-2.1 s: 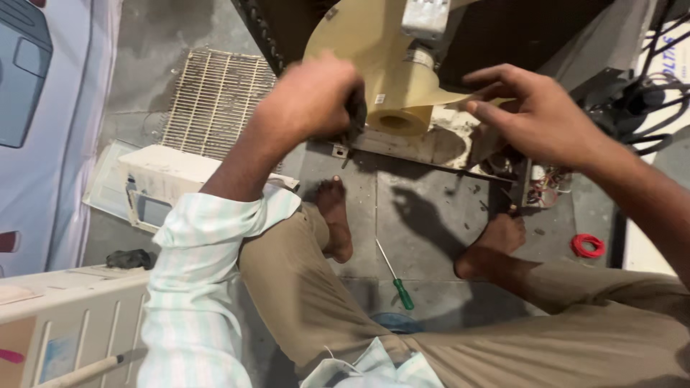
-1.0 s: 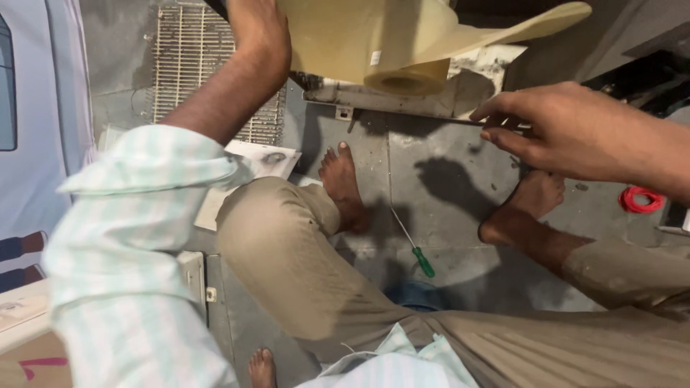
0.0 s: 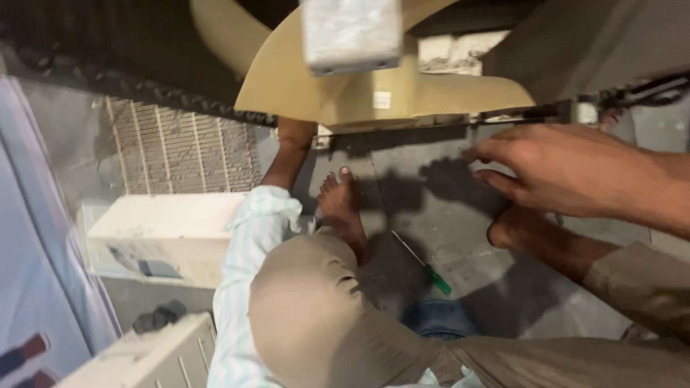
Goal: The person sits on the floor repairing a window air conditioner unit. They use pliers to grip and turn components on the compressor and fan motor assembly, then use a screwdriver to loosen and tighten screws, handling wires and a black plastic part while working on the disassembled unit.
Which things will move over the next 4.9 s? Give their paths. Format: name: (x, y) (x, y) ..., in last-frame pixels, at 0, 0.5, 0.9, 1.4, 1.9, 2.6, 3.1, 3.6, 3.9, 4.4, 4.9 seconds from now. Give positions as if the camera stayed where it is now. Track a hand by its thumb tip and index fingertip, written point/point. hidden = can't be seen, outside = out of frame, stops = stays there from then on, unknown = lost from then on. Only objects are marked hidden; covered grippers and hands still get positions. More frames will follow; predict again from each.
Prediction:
blue-handled pliers: hidden hidden hidden outside outside outside outside outside outside outside (668, 265)
dark rag-like scrap: (285, 143) (296, 118) (382, 139) (509, 107) (592, 178) (565, 232) (562, 264) stops
left hand: (325, 90)/(320, 73) (327, 133)/(327, 118) (382, 125)/(383, 108) (490, 118)/(516, 89) (566, 123)/(587, 91) (514, 181)/(535, 164) (488, 182)/(494, 169) (608, 207)/(620, 171) (649, 194)/(671, 146) outside (556, 180)/(567, 161)
right hand: (484, 182)/(477, 159) (505, 187)/(492, 160) (561, 155)/(553, 120) (635, 142)/(622, 97) outside outside outside outside outside outside outside

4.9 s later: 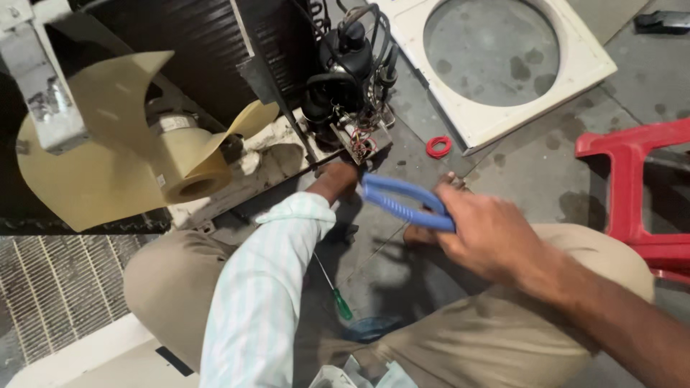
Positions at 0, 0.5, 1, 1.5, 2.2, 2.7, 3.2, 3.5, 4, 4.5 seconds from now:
blue-handled pliers: (415, 205) (447, 185) (491, 164) (471, 166) (482, 153) (416, 90) (406, 123) (412, 120) (407, 125) (408, 124)
opened air conditioner unit: (205, 113) (192, 102) (206, 104) (203, 162) stops
left hand: (357, 186)/(360, 171) (338, 145)/(338, 141) (342, 160)/(342, 149) (331, 226)/(330, 219) (327, 311)/(325, 291) (357, 257)/(351, 244) (337, 300)/(346, 287) (331, 306)/(345, 288) (334, 305)/(349, 287) (333, 310)/(351, 288)
right hand: (436, 224)/(440, 198) (439, 210)/(449, 186) (484, 185)/(490, 168) (452, 207)/(441, 182) (458, 154)/(451, 143) (391, 72)/(390, 55) (382, 100)/(380, 77) (390, 93)/(396, 59) (386, 100)/(395, 69) (397, 99)/(410, 67)

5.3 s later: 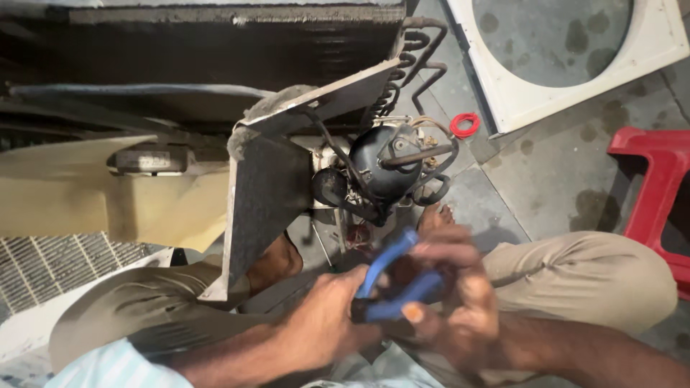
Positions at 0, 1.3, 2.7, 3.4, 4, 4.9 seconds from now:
blue-handled pliers: (390, 291) (454, 212) (473, 203) (455, 286) (536, 111) (461, 121)
left hand: (382, 333)/(385, 287) (363, 330)/(367, 276) (372, 330)/(375, 280) (398, 301)/(405, 282) (503, 225)/(493, 129) (345, 68)/(316, 41)
right hand: (401, 304)/(414, 247) (467, 255)/(482, 242) (485, 237)/(497, 224) (525, 350)/(517, 232) (566, 85)/(522, 67) (504, 112)/(482, 52)

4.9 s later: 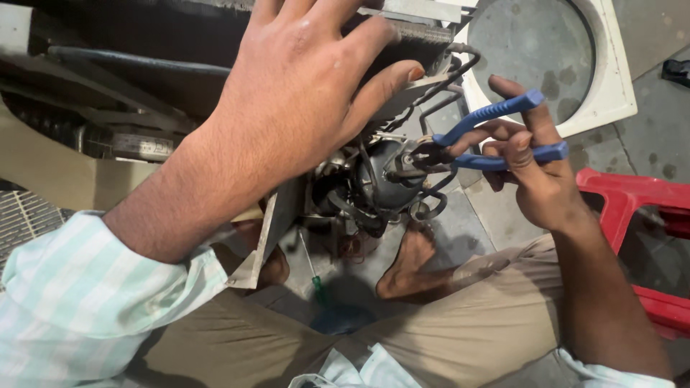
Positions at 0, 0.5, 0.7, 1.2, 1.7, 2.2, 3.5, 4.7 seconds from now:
blue-handled pliers: (474, 140) (470, 142) (501, 147) (496, 139) (494, 144) (492, 149) hidden (497, 105)
left hand: (395, 75)/(368, 47) (411, 80)/(395, 51) (506, 147)/(541, 56) (495, 163)/(521, 98) (500, 138)/(521, 77) (493, 138)/(514, 111) (527, 140)/(510, 113) (506, 133)/(502, 90)
right hand: (519, 134)/(497, 81) (501, 133)/(479, 97) (465, 133)/(478, 83) (442, 130)/(456, 92) (443, 136)/(433, 107) (454, 142)/(464, 117) (465, 112)/(442, 84) (446, 131)/(434, 100)

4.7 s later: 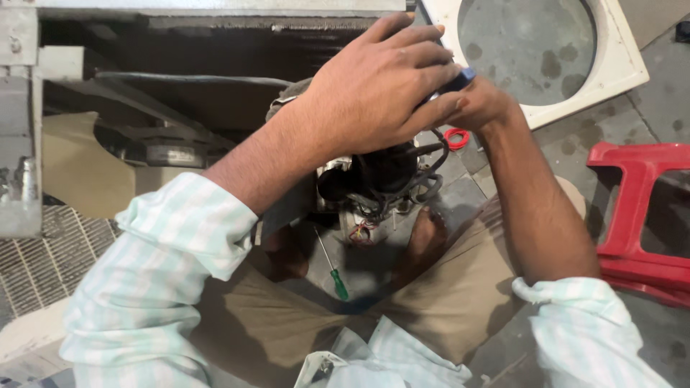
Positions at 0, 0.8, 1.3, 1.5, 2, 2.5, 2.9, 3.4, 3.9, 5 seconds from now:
blue-handled pliers: (458, 82) (461, 99) (460, 111) (453, 121) (429, 126) (421, 125) (460, 131) (478, 82) (456, 76) (467, 89)
left hand: (456, 102)/(453, 67) (454, 95)/(453, 48) (455, 119)/(458, 31) (459, 133)/(464, 19) (452, 144)/(465, 56) (422, 140)/(446, 79) (435, 143)/(425, 103) (450, 78)/(452, 53) (446, 53)/(442, 23) (448, 65)/(447, 31)
right hand: (424, 113)/(409, 87) (414, 126)/(413, 91) (401, 118)/(419, 103) (403, 121)/(433, 110) (425, 130)/(409, 84) (389, 145)/(425, 83) (444, 121)/(432, 121) (437, 125)/(438, 95) (394, 139)/(403, 126) (460, 109)/(470, 76)

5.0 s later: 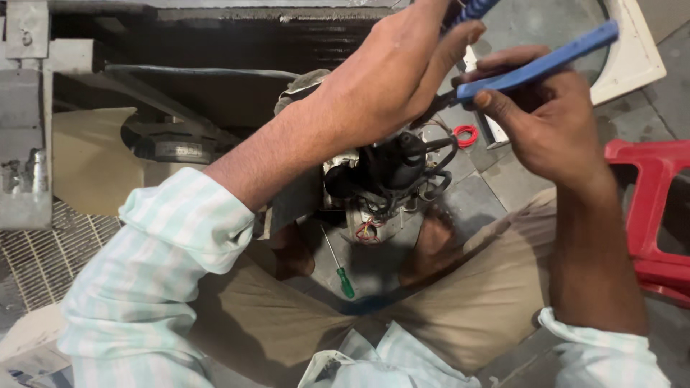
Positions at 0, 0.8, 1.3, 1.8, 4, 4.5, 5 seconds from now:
blue-handled pliers: (480, 78) (454, 114) (450, 117) (464, 112) (469, 112) (461, 114) (467, 94)
left hand: (461, 51)/(461, 15) (434, 84)/(460, 36) (440, 85)/(452, 49) unknown
right hand: (472, 100)/(483, 66) (430, 129)/(453, 114) (427, 131)/(447, 119) (438, 130)/(468, 110) (459, 80)/(463, 85) (448, 89)/(453, 77) (444, 123)/(432, 100)

